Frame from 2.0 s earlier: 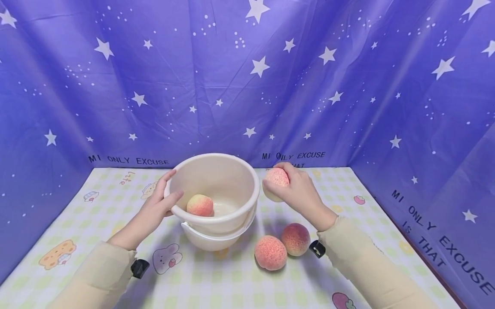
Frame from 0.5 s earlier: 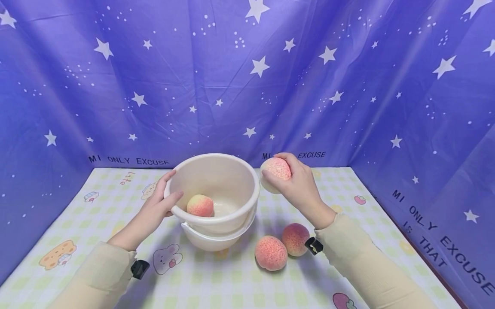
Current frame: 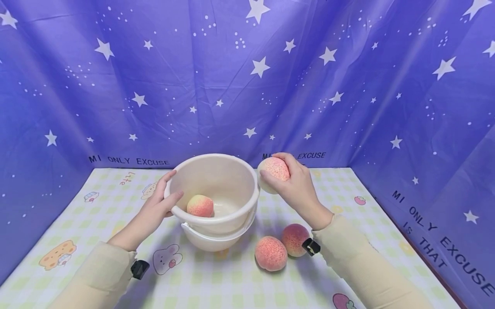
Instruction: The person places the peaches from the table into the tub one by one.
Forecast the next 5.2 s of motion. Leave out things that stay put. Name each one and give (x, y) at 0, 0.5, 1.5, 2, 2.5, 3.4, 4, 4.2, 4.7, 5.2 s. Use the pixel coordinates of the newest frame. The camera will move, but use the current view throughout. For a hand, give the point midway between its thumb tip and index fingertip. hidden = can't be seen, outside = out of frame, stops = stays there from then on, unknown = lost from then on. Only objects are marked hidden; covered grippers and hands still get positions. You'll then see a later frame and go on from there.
pale pink and yellow peach: (273, 175) (269, 173) (258, 174) (254, 173) (249, 173) (244, 174) (239, 175) (237, 175) (232, 176) (228, 176)
right hand: (273, 164) (269, 164) (258, 164) (253, 166) (248, 166) (242, 167) (237, 168) (236, 169) (231, 171) (226, 171)

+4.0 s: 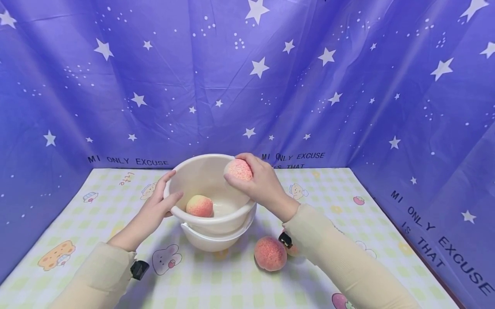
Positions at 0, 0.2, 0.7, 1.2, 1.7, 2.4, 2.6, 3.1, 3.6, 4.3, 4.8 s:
pale pink and yellow peach: (238, 175) (236, 175) (232, 176) (228, 176) (224, 177) (222, 178) (222, 178) (223, 180) (230, 210) stops
right hand: (237, 168) (235, 169) (230, 171) (226, 171) (221, 173) (219, 175) (219, 176) (220, 177) (222, 179) (230, 177) (239, 178)

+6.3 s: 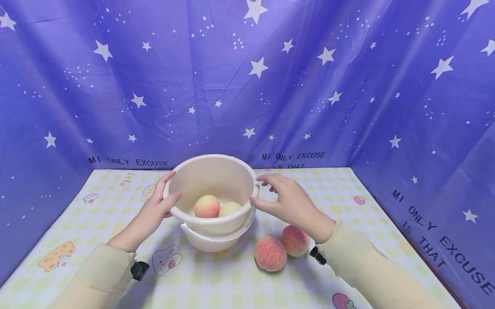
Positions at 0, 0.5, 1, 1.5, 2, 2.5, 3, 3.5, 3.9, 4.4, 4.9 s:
right hand: (260, 190) (266, 196) (271, 203) (274, 209) (278, 214) (281, 221) (284, 224) (287, 226) (288, 228) (288, 229) (289, 233)

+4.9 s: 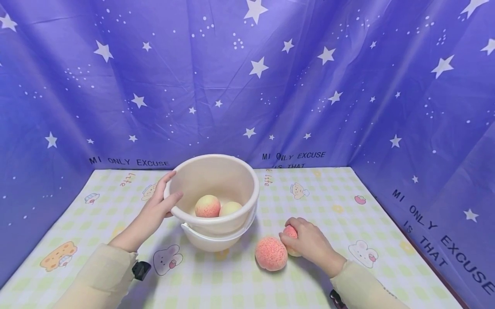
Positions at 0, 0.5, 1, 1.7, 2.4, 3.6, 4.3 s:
deep pink and yellow peach: (294, 240) (293, 241) (294, 241) (294, 235) (295, 231) (294, 224) (294, 218)
right hand: (290, 232) (290, 233) (290, 233) (291, 227) (292, 223) (291, 215) (292, 209)

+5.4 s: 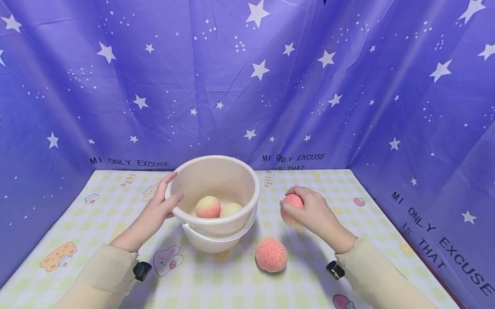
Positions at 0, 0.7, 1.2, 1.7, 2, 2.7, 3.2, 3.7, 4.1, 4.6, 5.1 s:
deep pink and yellow peach: (294, 210) (293, 205) (290, 202) (288, 199) (286, 197) (282, 190) (278, 187) (274, 185) (271, 183) (266, 179) (256, 178)
right hand: (291, 201) (291, 194) (288, 191) (285, 188) (284, 186) (279, 180) (275, 177) (272, 175) (268, 173) (263, 169) (252, 170)

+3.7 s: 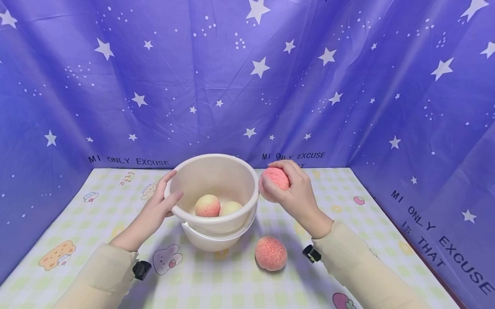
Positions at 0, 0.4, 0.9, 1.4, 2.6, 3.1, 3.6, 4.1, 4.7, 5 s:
deep pink and yellow peach: (275, 185) (271, 182) (266, 178) (256, 177) (236, 180) (231, 180) (226, 181) (219, 180) (218, 189) (209, 202)
right hand: (272, 173) (268, 172) (263, 168) (253, 169) (231, 176) (227, 177) (221, 179) (215, 178) stops

